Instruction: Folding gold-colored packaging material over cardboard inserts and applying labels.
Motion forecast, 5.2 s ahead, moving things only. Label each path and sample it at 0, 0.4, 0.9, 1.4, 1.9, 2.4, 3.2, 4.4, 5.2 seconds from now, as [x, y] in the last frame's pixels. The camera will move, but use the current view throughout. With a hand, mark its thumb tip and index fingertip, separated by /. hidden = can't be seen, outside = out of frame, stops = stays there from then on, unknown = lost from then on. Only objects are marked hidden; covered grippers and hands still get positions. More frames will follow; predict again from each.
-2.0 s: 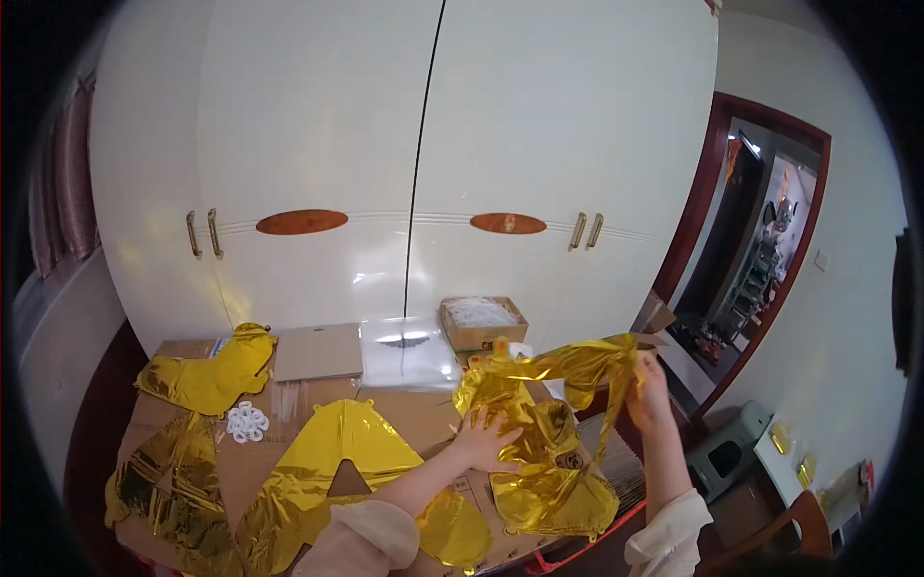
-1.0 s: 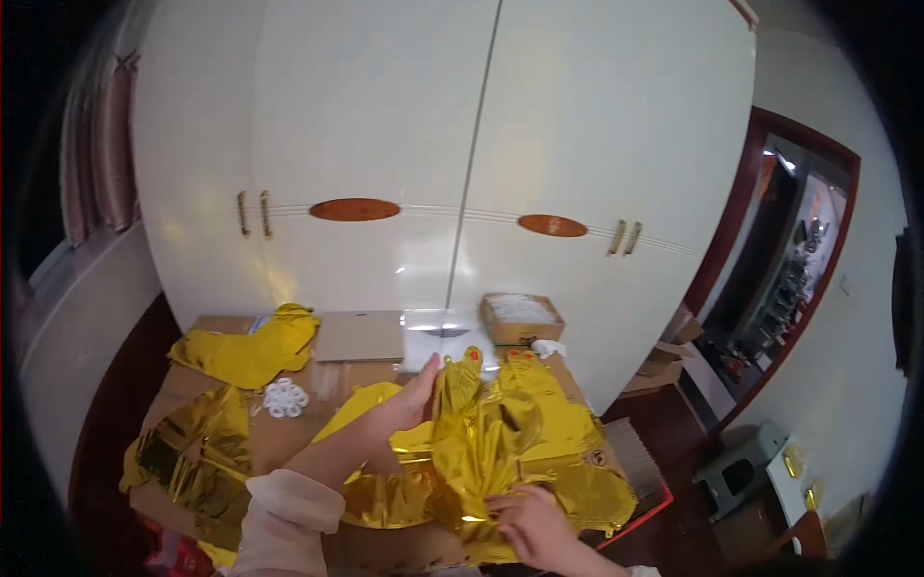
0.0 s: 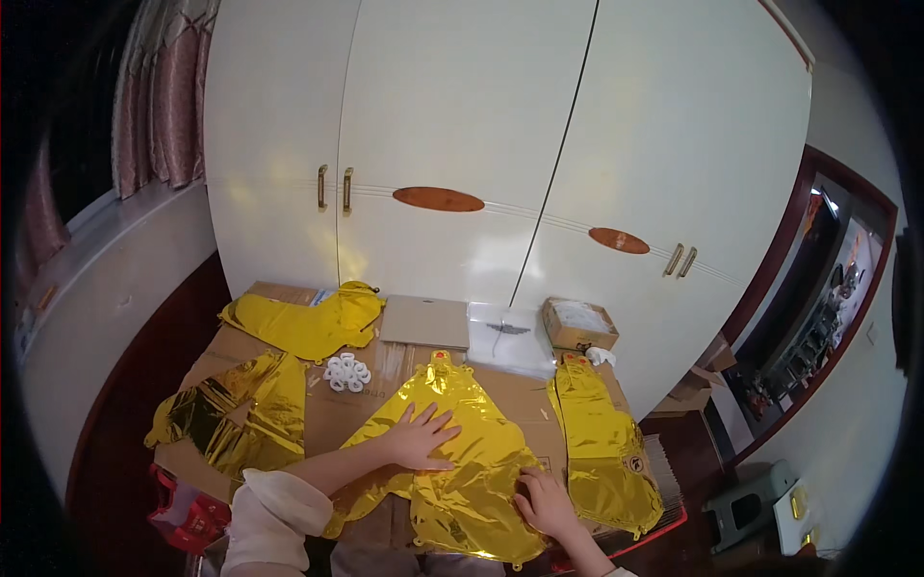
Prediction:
gold foil L-shaped balloon: [476, 469] [452, 385] stops
left hand: [451, 468]/[456, 426] [441, 467]/[456, 427] [438, 453]/[445, 415] unknown
right hand: [517, 497]/[523, 478] [518, 488]/[521, 470] [508, 470]/[491, 437] outside [357, 333]/[355, 326] [322, 366]/[330, 363] [326, 351]/[326, 347] [332, 334]/[336, 335] [326, 332]/[330, 325]

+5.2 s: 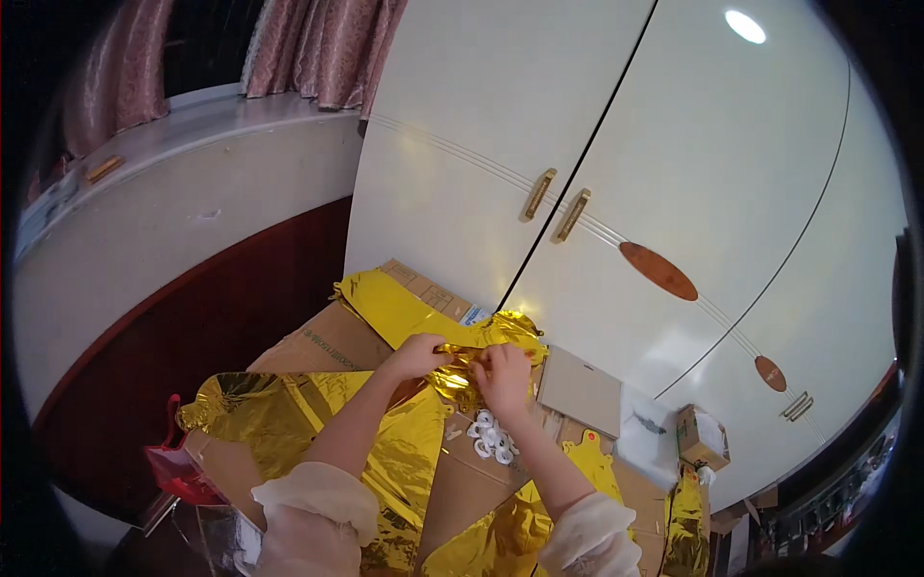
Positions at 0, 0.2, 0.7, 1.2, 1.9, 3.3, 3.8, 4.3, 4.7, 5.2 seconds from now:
gold foil L-shaped balloon: [455, 346] [465, 344] [462, 301] [415, 264] [592, 406] [702, 482] [606, 575] [583, 562] [579, 558] [569, 547]
left hand: [452, 360]/[443, 353] [453, 352]/[441, 349] [434, 294]/[435, 292] [386, 243]/[395, 229] [557, 345]/[556, 335] [733, 411]/[728, 397] outside [519, 564]/[535, 545] [539, 548]/[555, 513] [530, 438]/[549, 429]
right hand: [473, 366]/[482, 360] [466, 388]/[472, 375] [462, 386]/[474, 356] [461, 382]/[509, 327] [622, 435]/[630, 424] [754, 507]/[763, 501] outside outside outside outside

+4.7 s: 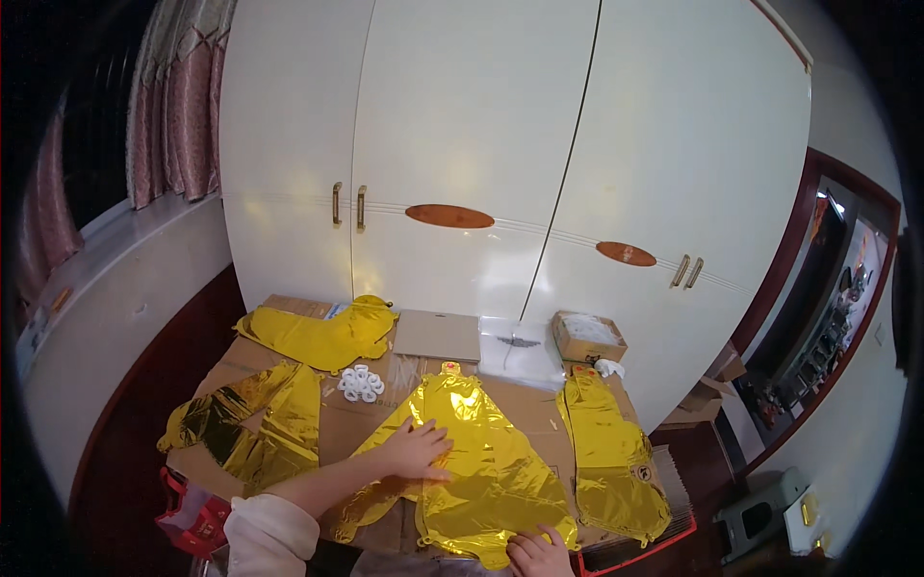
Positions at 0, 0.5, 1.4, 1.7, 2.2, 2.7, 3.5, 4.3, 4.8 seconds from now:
left hand: [442, 471]/[446, 438] [404, 386]/[418, 374] [455, 477]/[464, 436] [455, 471]/[461, 436] [454, 470]/[463, 440] [452, 470]/[462, 441] [456, 471]/[465, 443] [454, 471]/[457, 446] [469, 462]/[472, 443]
right hand: [507, 555]/[508, 545] [506, 555]/[504, 541] [503, 564]/[502, 548] [518, 555]/[515, 546] [512, 560]/[509, 552] [503, 467]/[510, 450] [512, 449]/[503, 441] [477, 469]/[480, 423] [474, 471]/[479, 421]

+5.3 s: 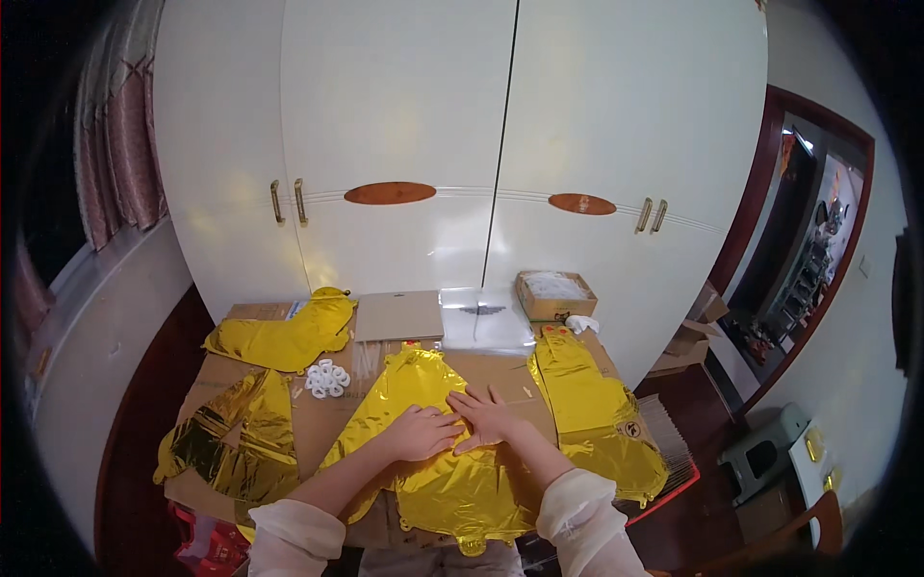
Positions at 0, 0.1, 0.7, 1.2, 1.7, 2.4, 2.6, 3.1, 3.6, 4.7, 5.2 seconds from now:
gold foil L-shaped balloon: [455, 459] [455, 460] [465, 459] [463, 462] [432, 457] [434, 457] [434, 454] [428, 451] stops
left hand: [451, 445]/[459, 429] [451, 440]/[459, 425] [453, 444]/[466, 420] [454, 447]/[465, 420] [457, 451]/[467, 420] [458, 473]/[467, 419] stops
right hand: [457, 456]/[450, 397] [458, 457]/[451, 397] [530, 493]/[550, 465] [549, 525]/[554, 522] [441, 536]/[438, 526] [427, 548]/[421, 533] [451, 526]/[450, 506] [476, 507]/[477, 478] [471, 511]/[474, 477] [545, 534]/[545, 536] [500, 534]/[507, 534]

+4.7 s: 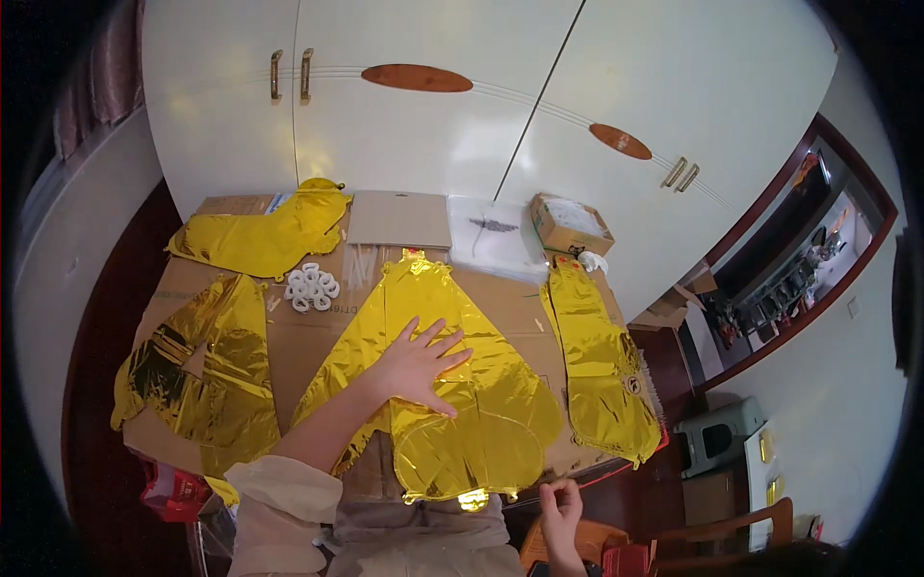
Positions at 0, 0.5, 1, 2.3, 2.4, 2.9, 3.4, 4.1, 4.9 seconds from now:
gold foil L-shaped balloon: [502, 450] [506, 448] [462, 455] [452, 466] [458, 489] stops
gold foil A-shaped balloon: [357, 361] [357, 361] [357, 361] [357, 361] [357, 361] [357, 361] [357, 361] [357, 361] [423, 384]
right hand: [541, 487]/[539, 488] [499, 485]/[506, 485] [488, 470]/[489, 452] [472, 470]/[467, 403] [472, 470]/[466, 402] [475, 478]/[470, 418] [499, 502]/[483, 482] [490, 422]/[498, 387] [526, 427]/[535, 411]

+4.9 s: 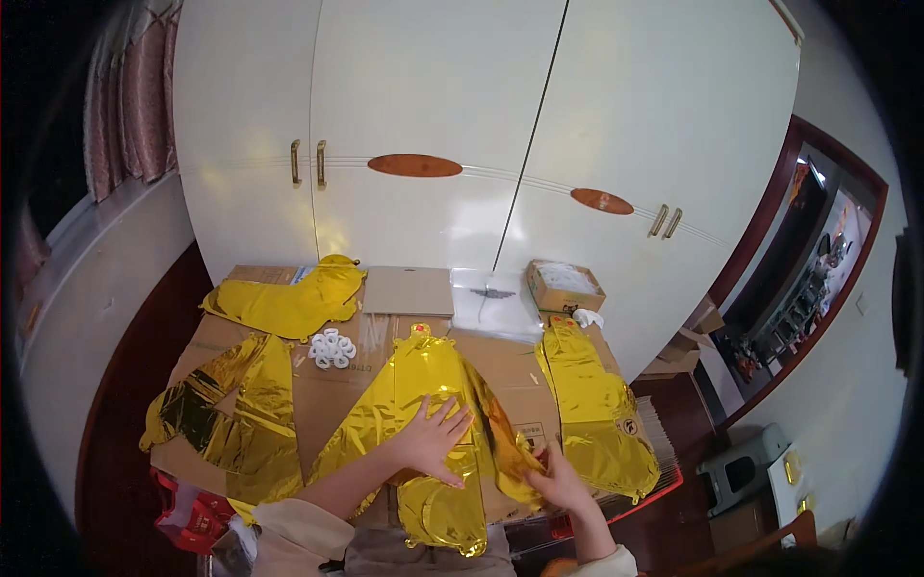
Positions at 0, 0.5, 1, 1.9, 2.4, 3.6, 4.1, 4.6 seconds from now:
left hand: [459, 486]/[466, 417] [442, 476]/[464, 416] [458, 485]/[464, 415] unknown
right hand: [523, 469]/[531, 455] [503, 437]/[505, 416] [487, 436]/[485, 412] [511, 428]/[517, 432] [518, 417]/[512, 421] [467, 466]/[461, 446] [467, 470]/[460, 449] [446, 490]/[446, 461]

